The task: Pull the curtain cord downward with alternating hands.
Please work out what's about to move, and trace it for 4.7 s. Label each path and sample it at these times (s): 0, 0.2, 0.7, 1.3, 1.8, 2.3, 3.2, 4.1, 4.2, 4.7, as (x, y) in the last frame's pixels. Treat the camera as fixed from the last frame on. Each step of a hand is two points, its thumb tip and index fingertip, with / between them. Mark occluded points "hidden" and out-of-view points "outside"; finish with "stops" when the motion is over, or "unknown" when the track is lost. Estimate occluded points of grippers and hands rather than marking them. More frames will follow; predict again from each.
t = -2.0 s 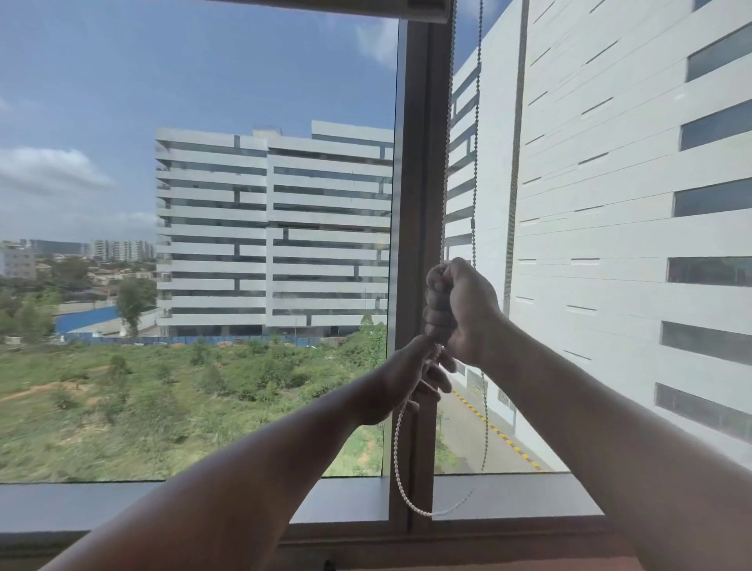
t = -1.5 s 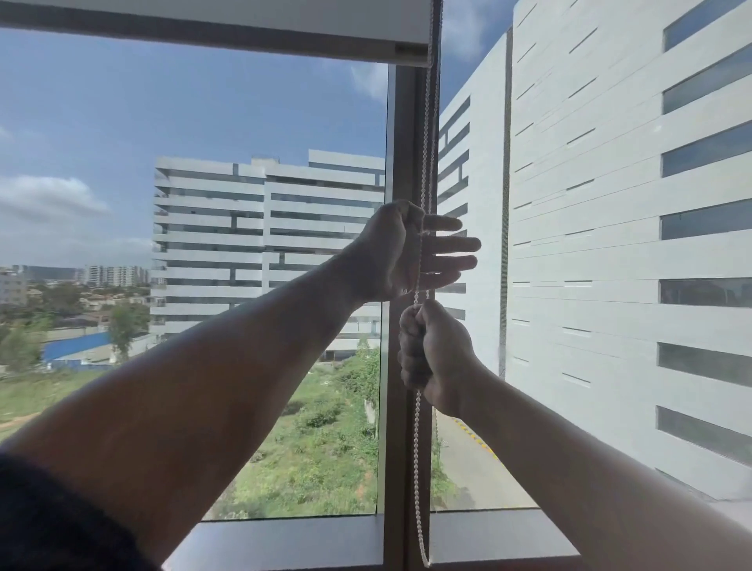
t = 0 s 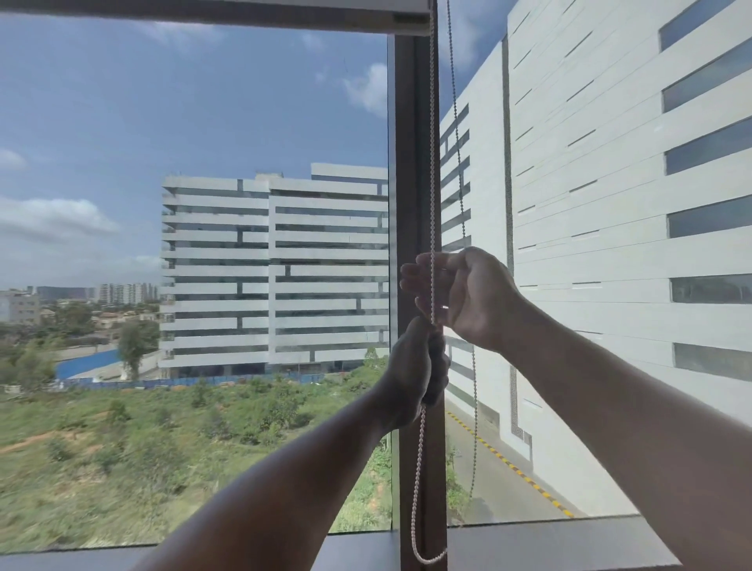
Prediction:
white beaded cord loop: (432, 312) (434, 317) (436, 343) (438, 310) (444, 310) (446, 352) (447, 333) (456, 398) (452, 400) (444, 322)
grey roller blind: (217, 12) (207, 3) (373, 25) hidden hidden hidden hidden hidden hidden hidden
left hand: (430, 328)/(428, 357) (432, 320)/(426, 355) (441, 342)/(430, 383) (413, 267)/(445, 270) (445, 238)/(442, 241) (437, 286)/(435, 299) (448, 356)/(439, 380) (466, 421)/(471, 447) (457, 423)/(470, 442) (437, 247)/(465, 260)
right hand: (445, 272)/(416, 264) (433, 268)/(412, 257) (434, 299)/(436, 292) (434, 334)/(444, 342) (441, 336)/(449, 342) (440, 376)/(447, 395) (447, 275)/(419, 272) (455, 339)/(454, 340) (454, 352)/(451, 354) (440, 347)/(444, 361)

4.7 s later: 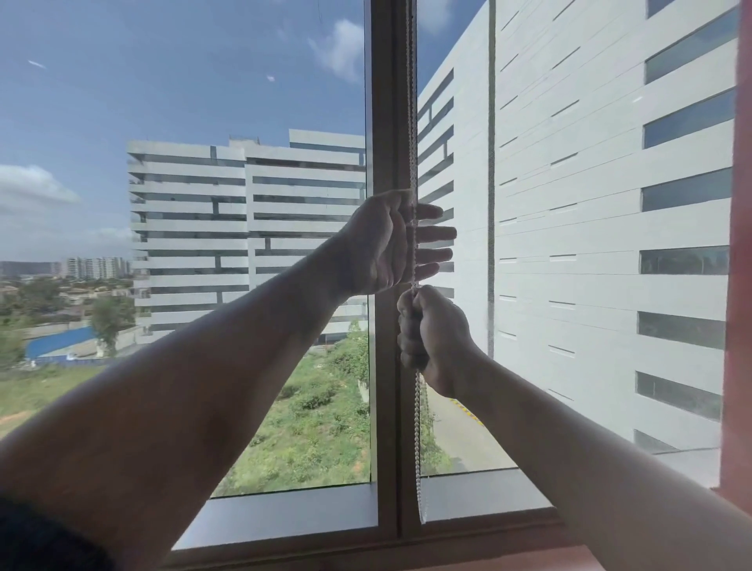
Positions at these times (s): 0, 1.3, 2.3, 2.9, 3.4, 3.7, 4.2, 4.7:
white beaded cord loop: (415, 283) (390, 290) (410, 297) (413, 287) (411, 277) (407, 279) (402, 304) (406, 246)
left hand: (410, 209)/(437, 223) (386, 311)/(386, 335) (411, 308)/(396, 327) (424, 362)/(427, 401) (406, 223)/(433, 231) (409, 210)/(401, 216) (402, 255)/(403, 275) (404, 263)/(399, 280)
right hand: (412, 307)/(414, 319) (407, 343)/(389, 353) (412, 242)/(409, 239) (415, 309)/(414, 314) (409, 296)/(417, 316) (409, 300)/(420, 317) (408, 350)/(399, 363) (408, 181)/(382, 172)

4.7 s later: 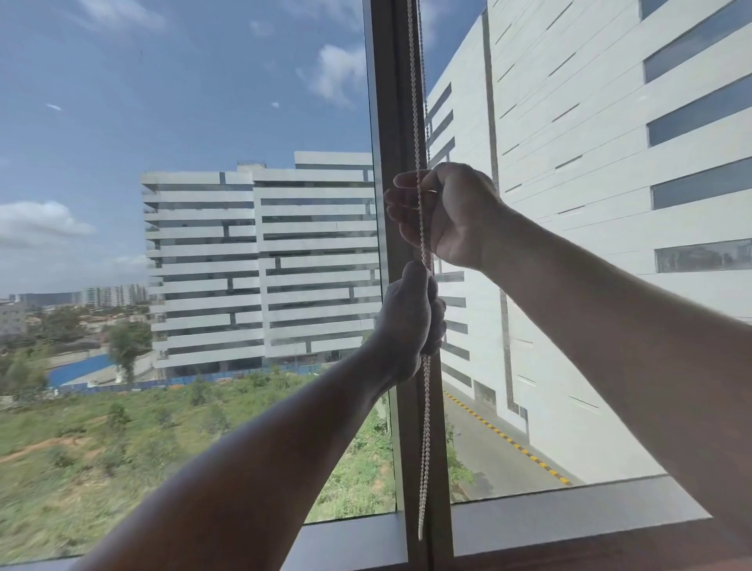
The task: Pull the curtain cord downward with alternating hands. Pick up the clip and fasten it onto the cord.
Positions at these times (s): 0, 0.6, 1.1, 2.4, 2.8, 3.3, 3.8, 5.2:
white beaded cord loop: (425, 265) (436, 323) (435, 249) (410, 144) (424, 172) (412, 172) (437, 193) (402, 383)
left hand: (424, 282)/(421, 302) (437, 340)/(430, 367) (414, 194)/(437, 195) (426, 72)/(456, 40) (416, 190)/(448, 167) (441, 139)/(469, 139) (430, 117)/(455, 116) (390, 357)/(404, 362)
right hand: (423, 196)/(396, 189) (432, 267)/(435, 262) (431, 259)/(443, 266) (431, 161)/(426, 156) (421, 256)/(417, 268) (427, 152)/(413, 165) (446, 182)/(446, 219) (396, 453)/(377, 476)

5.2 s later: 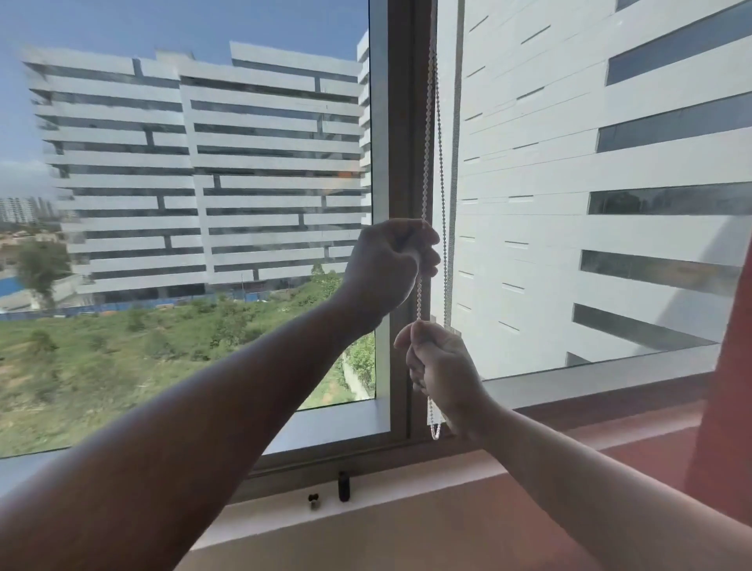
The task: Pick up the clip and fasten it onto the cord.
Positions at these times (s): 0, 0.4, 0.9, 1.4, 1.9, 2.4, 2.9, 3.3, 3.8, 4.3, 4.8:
white beaded cord loop: (421, 271) (410, 287) (417, 317) (420, 322) (412, 335) (394, 345) (394, 345) (394, 345) (394, 345) (430, 326) (427, 331)
black cylindrical clip body: (344, 486) (344, 486) (344, 486) (344, 486) (344, 486) (344, 486) (343, 482) (359, 474) (435, 441) (460, 413) (464, 413)
small silver clip cap: (314, 502) (314, 502) (314, 502) (314, 502) (314, 502) (314, 502) (313, 499) (321, 487) (402, 410) (448, 380) (456, 387)
left hand: (417, 243)/(433, 245) (396, 345)/(411, 347) (403, 405)/(418, 407) (425, 412)/(436, 401) (416, 419)/(419, 399) (310, 490)/(310, 473) (315, 505)/(314, 485) (329, 491)/(329, 482) (411, 416)/(410, 402) (451, 385)/(458, 375) (456, 390)/(457, 381)
right hand: (417, 328)/(400, 347) (402, 398)/(397, 401) (429, 460)/(423, 428) (437, 478)/(444, 415) (439, 478)/(435, 443) (376, 482)/(367, 469) (338, 492)/(345, 473) (354, 482)/(359, 473) (425, 446)/(424, 437) (449, 423)/(444, 406) (455, 424)/(465, 402)

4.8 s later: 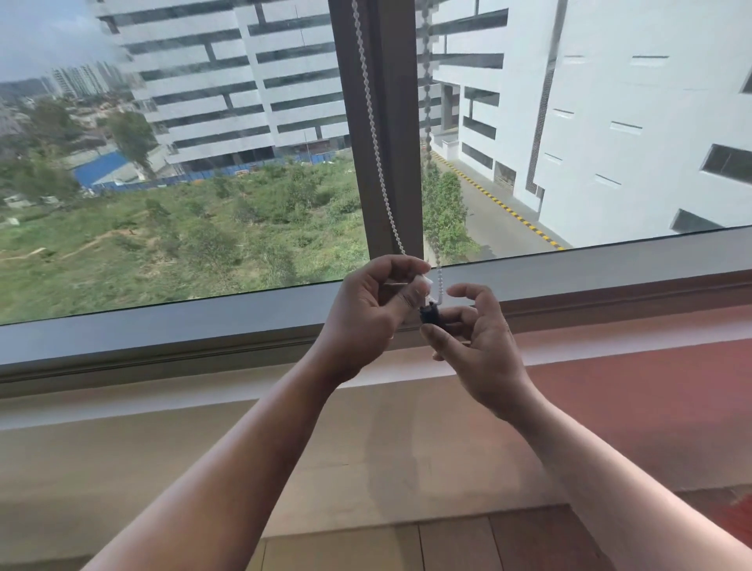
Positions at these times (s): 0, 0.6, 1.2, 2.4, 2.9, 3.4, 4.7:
white beaded cord loop: (385, 194) (384, 199) (403, 201) (403, 210) (410, 210) (392, 200) (395, 199)
black cylindrical clip body: (431, 318) (430, 329) (440, 332) (444, 341) (447, 344) (445, 329) (418, 330)
small silver clip cap: (419, 283) (414, 298) (416, 294) (415, 320) (415, 320) (416, 312) (409, 319)
left hand: (422, 285)/(426, 272) (414, 300)/(419, 286) (419, 295)/(423, 281) (407, 315)/(410, 313) (405, 319)/(413, 313) (410, 310)/(418, 307) (400, 324)/(416, 319)
right hand: (424, 328)/(442, 299) (425, 339)/(420, 304) (433, 325)/(426, 306) (425, 341)/(428, 325) (424, 342)/(429, 322) (424, 329)/(429, 313) (402, 340)/(408, 327)

